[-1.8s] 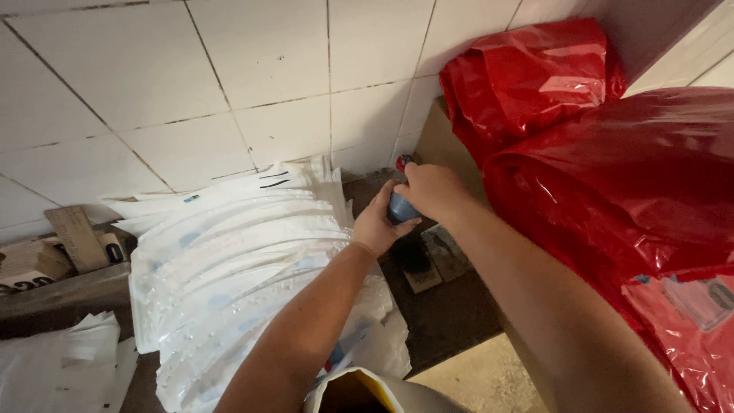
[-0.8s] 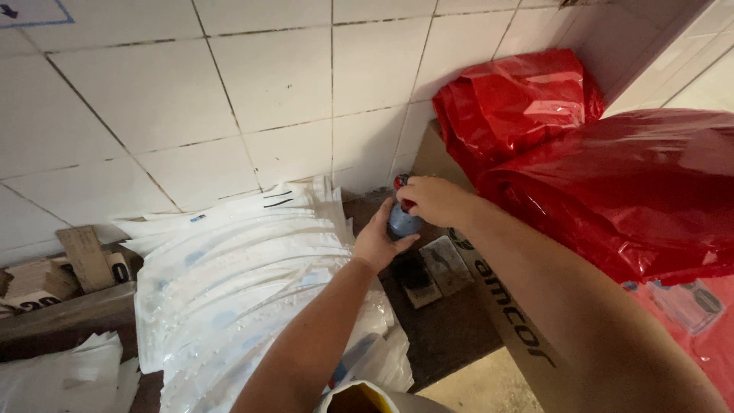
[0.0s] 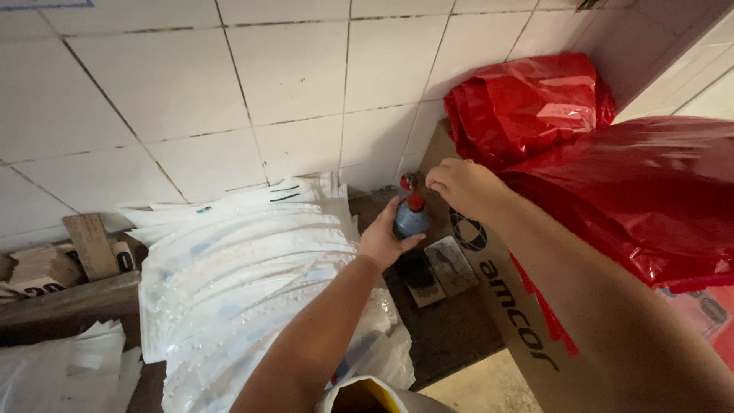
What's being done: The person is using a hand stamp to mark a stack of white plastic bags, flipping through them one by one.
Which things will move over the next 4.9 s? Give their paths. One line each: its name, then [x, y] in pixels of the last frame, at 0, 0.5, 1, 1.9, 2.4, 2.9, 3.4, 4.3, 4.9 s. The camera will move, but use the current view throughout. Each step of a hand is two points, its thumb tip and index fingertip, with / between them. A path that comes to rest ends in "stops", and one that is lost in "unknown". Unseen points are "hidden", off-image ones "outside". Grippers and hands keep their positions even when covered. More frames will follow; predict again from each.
red bottle cap with applicator: [416, 202] [418, 199] [449, 170] [459, 176] [441, 182] [451, 182] [440, 186] [460, 236] [453, 252]
right hand: [437, 181]/[435, 174] [409, 205]/[416, 199] [435, 179]/[443, 170] [456, 183]/[451, 164] [436, 189]/[429, 170] [447, 187]/[443, 170] [433, 192]/[432, 172] [459, 243]/[457, 224] [451, 262]/[447, 245]

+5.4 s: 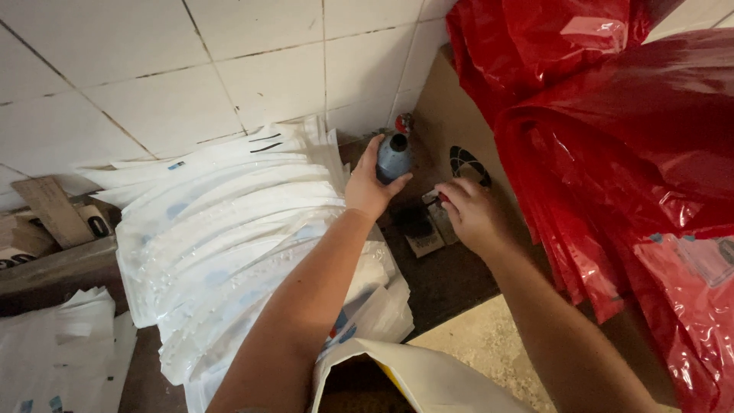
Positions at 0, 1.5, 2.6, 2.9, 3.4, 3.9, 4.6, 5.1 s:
red bottle cap with applicator: [444, 196] [446, 190] [397, 142] stops
hand stamp with red knob: [337, 324] [337, 324] [337, 324] [337, 324] [337, 324] [337, 324] [324, 340] [356, 326]
stack of white plastic bags: [248, 252] [248, 252] [248, 252] [248, 252] [248, 252] [248, 252] [266, 282] [268, 269]
left hand: [410, 178]/[380, 135] [409, 177]/[378, 134] [408, 177]/[377, 134] [407, 175]/[376, 133] [408, 177]/[376, 134] [407, 176]/[377, 133] [295, 369]/[299, 362] [276, 349]/[281, 325]
right hand: [443, 204]/[437, 188] [445, 198]/[442, 180] [397, 143]/[395, 134] [390, 145]/[405, 143] [379, 145]/[402, 144] [397, 109]/[414, 137] [355, 355]/[340, 340] [349, 349]/[348, 332]

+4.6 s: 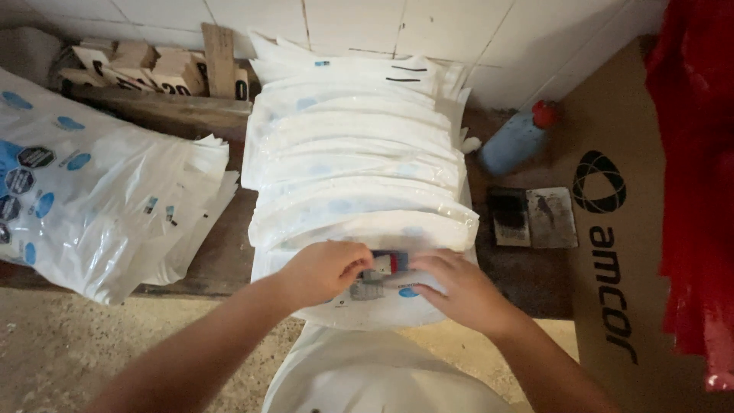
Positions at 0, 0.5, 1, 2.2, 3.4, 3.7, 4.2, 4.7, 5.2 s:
hand stamp with red knob: [384, 264] [418, 267] [559, 199] [531, 185] [399, 258] [389, 265] [432, 237] [438, 231] [406, 272]
left hand: [361, 269]/[365, 266] [346, 248]/[359, 230] [370, 284]/[372, 233] [372, 280]/[372, 233] [372, 295]/[365, 231] [370, 297]/[363, 231] [356, 336]/[371, 271] [355, 295]/[357, 287] [348, 254]/[352, 248]
right hand: [417, 285]/[411, 265] [414, 277]/[421, 262] [565, 206]/[589, 187] [530, 186]/[550, 166] [389, 269]/[402, 242] [376, 273]/[389, 248] [440, 236]/[457, 220] [454, 225]/[463, 213] [393, 284]/[408, 256]

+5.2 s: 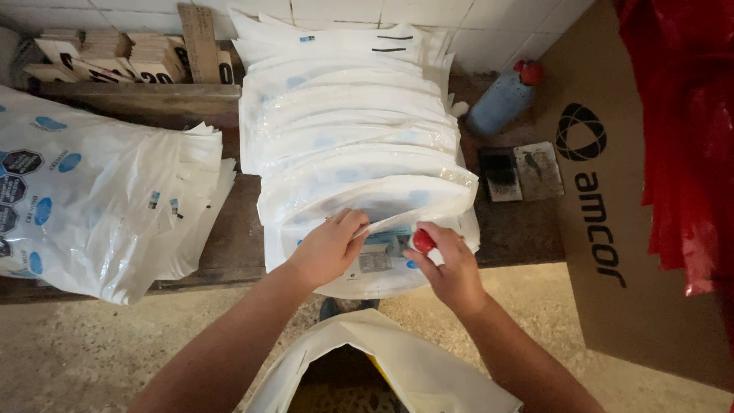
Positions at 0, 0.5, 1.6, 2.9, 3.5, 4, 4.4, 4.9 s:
hand stamp with red knob: [415, 242] [443, 221] [484, 249] [444, 222] [488, 226] [493, 233] [418, 238] [448, 211]
left hand: [361, 232]/[363, 226] [366, 283]/[379, 267] [369, 267]/[350, 264] [364, 299]/[373, 267] [365, 282]/[362, 263] [347, 254]/[346, 247] [342, 237]/[340, 230] [356, 291]/[365, 264]
right hand: [407, 254]/[418, 225] [456, 217]/[466, 197] [499, 250]/[510, 223] [461, 210]/[463, 197] [514, 221]/[518, 206] [518, 228]/[521, 207] [411, 249]/[422, 223] [462, 202]/[468, 186]

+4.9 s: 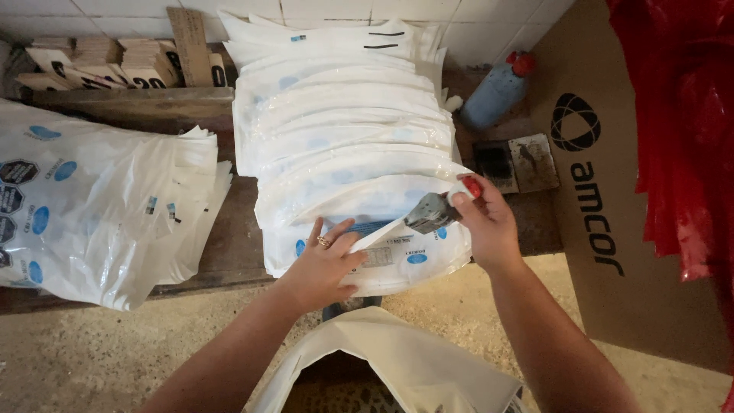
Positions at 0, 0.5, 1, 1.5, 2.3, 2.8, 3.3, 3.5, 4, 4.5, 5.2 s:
hand stamp with red knob: [443, 205] [495, 217] [432, 220] [444, 195] [507, 145] [531, 142] [536, 219] [514, 233] [421, 224] [442, 206] [474, 197]
left hand: [354, 288]/[363, 261] [346, 240]/[345, 232] [348, 223]/[344, 223] [381, 285]/[387, 266] [357, 270]/[373, 250] [375, 254]/[370, 251] [384, 240]/[362, 248] [380, 234]/[370, 241] [379, 219]/[373, 228] [386, 280]/[391, 257] [382, 262]/[377, 258]
right hand: [456, 196]/[462, 180] [514, 213]/[527, 189] [421, 228]/[434, 202] [458, 188]/[463, 172] [508, 144]/[523, 125] [545, 140]/[559, 125] [562, 222]/[568, 197] [533, 235]/[546, 205] [414, 236]/[428, 207] [456, 202]/[463, 182] [501, 192]/[503, 177]

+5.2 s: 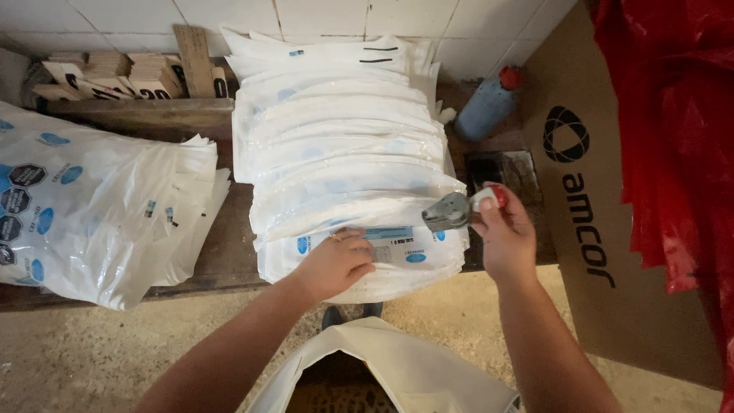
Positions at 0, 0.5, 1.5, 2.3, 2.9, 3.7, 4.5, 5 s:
hand stamp with red knob: [463, 206] [418, 235] [470, 236] [395, 243] [461, 240] [422, 241] [437, 204] [462, 228]
left hand: [373, 269]/[370, 265] [364, 223]/[359, 225] [354, 266]/[363, 235] [365, 229]/[357, 226] [364, 236]/[357, 238] [364, 229]/[353, 235] [370, 280]/[371, 260] [359, 240]/[362, 223]
right hand: [489, 202]/[491, 187] [412, 245]/[425, 218] [483, 241]/[493, 216] [392, 249]/[399, 225] [479, 242]/[489, 221] [423, 249]/[439, 222] [446, 204]/[457, 181] [477, 231]/[489, 205]

